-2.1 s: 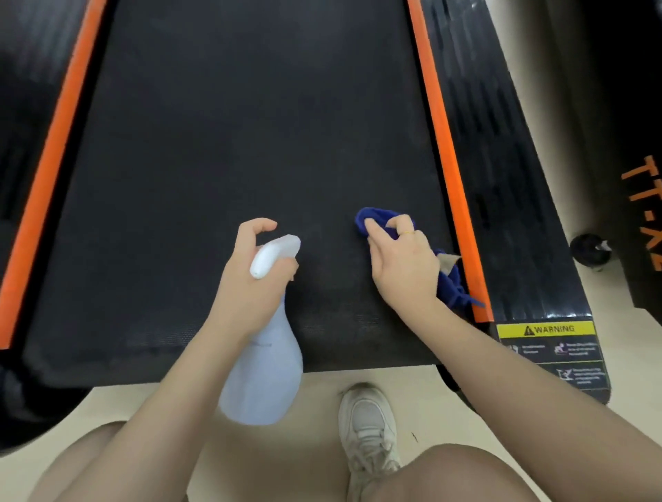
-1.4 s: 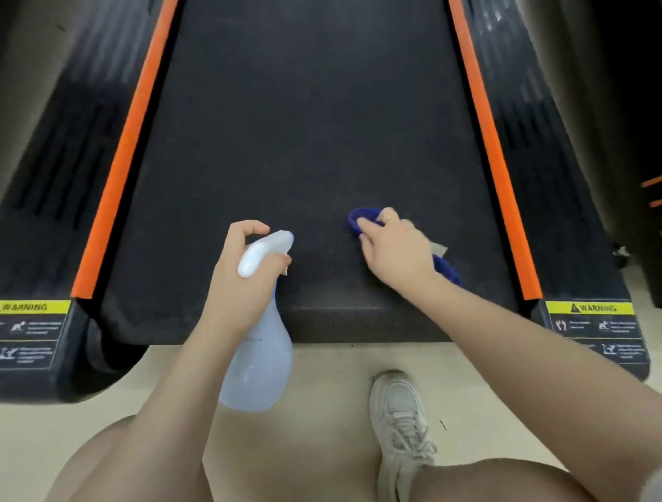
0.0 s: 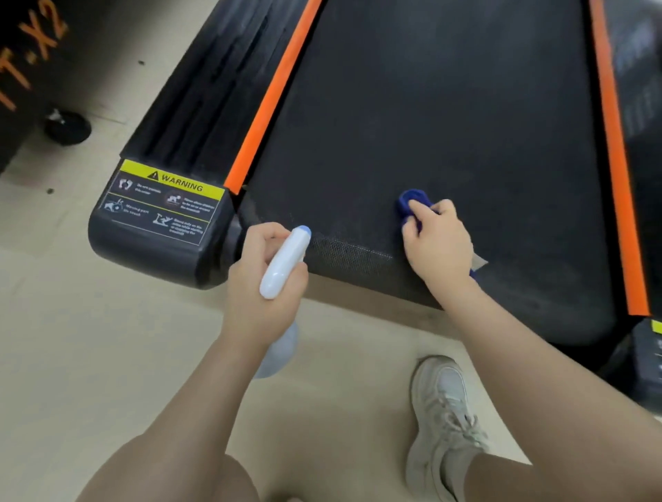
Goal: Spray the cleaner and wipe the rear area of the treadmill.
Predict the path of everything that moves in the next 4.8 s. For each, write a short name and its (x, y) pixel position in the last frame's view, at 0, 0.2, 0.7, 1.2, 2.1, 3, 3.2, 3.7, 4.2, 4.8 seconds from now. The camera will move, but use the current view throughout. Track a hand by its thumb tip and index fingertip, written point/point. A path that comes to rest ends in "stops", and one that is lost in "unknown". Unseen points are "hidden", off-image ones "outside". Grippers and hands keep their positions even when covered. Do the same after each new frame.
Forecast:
pale blue spray bottle: (279, 302) (289, 296) (282, 342) (363, 380) (238, 337) (396, 354) (422, 361) (452, 387) (558, 402) (459, 388)
dark blue rag: (429, 226) (358, 244) (420, 301) (468, 315) (296, 238) (443, 282) (516, 302) (534, 322) (631, 364) (508, 310)
left hand: (299, 261)/(294, 237) (303, 246)/(293, 216) (294, 303)/(285, 290) (380, 334)/(368, 318) (243, 298)/(225, 280) (403, 323)/(402, 308) (429, 330)/(430, 315) (461, 360)/(466, 342) (576, 371)/(589, 358) (473, 358)/(470, 327)
right hand: (414, 215)/(414, 208) (322, 241)/(319, 235) (414, 282)/(410, 261) (459, 307)/(473, 279) (274, 245)/(266, 219) (437, 296)/(429, 264) (515, 297)/(508, 276) (536, 328)/(527, 301) outside (501, 314)/(487, 289)

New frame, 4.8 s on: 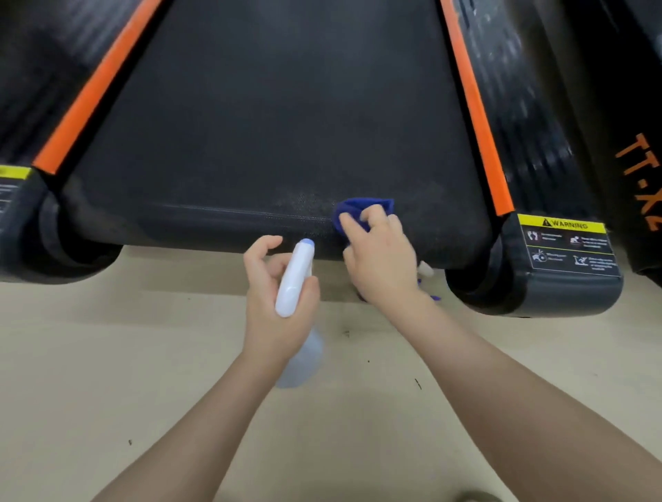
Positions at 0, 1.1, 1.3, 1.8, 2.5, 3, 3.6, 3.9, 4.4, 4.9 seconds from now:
pale blue spray bottle: (297, 314) (286, 272) (266, 295) (229, 315) (252, 318) (290, 317) (223, 292) (181, 309) (81, 320) (71, 326)
dark blue rag: (372, 236) (440, 231) (334, 220) (297, 239) (433, 268) (429, 252) (346, 225) (242, 229) (145, 221) (139, 220)
left hand: (312, 281)/(289, 243) (302, 242)/(298, 207) (284, 258)/(281, 228) (243, 271)/(241, 252) (288, 302)/(291, 284) (303, 302)/(314, 273) (232, 279)/(222, 243) (186, 281)/(164, 247) (83, 299)/(56, 259) (80, 305)/(48, 265)
right hand: (360, 240)/(352, 223) (443, 201)/(439, 193) (318, 236)/(314, 214) (311, 248)/(286, 235) (434, 271)/(419, 251) (430, 256)/(423, 226) (329, 221)/(327, 210) (242, 257)/(214, 225) (128, 233)/(124, 225) (109, 231)/(110, 225)

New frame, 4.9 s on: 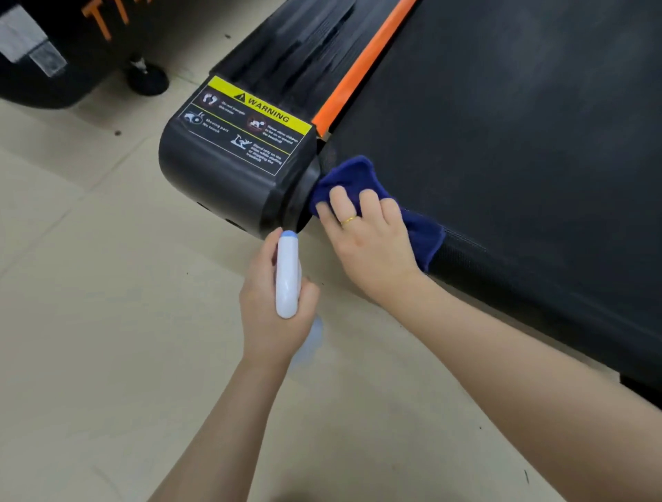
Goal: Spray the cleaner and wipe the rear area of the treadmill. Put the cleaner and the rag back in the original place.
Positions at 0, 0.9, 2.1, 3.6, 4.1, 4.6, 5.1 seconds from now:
pale blue spray bottle: (293, 300) (284, 296) (376, 328) hidden hidden hidden hidden
dark blue rag: (374, 212) (383, 201) (450, 250) hidden hidden hidden hidden
left hand: (304, 282)/(292, 230) (306, 285)/(283, 241) (388, 321)/(376, 287) unknown
right hand: (354, 216)/(333, 202) (366, 232)/(362, 179) (439, 320)/(440, 233) unknown

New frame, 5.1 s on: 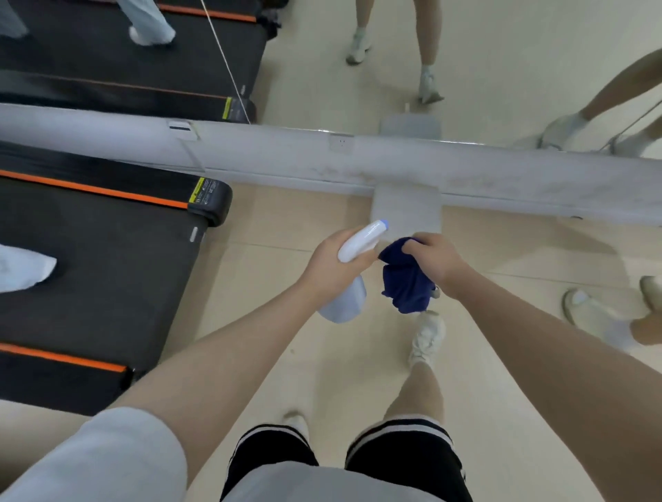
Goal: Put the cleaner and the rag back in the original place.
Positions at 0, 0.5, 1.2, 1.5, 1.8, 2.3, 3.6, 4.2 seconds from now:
pale blue spray bottle: (350, 271) (421, 196) (402, 197) (397, 190) stops
dark blue rag: (408, 276) (452, 205) (433, 215) (419, 212) (409, 213) (399, 222) (431, 188) (428, 203)
left hand: (374, 248)/(379, 230) (431, 187)/(429, 175) (408, 190)/(400, 188) (404, 187)/(392, 183) (403, 216)/(403, 204) (385, 223)/(391, 219) (416, 181)/(423, 180) (415, 215)/(417, 213)
right hand: (409, 249)/(403, 257) (454, 200)/(448, 205) (428, 209)/(433, 214) (415, 209)/(418, 212) (412, 215)/(417, 217) (415, 217)/(416, 221) (453, 180)/(449, 172) (447, 216)/(443, 217)

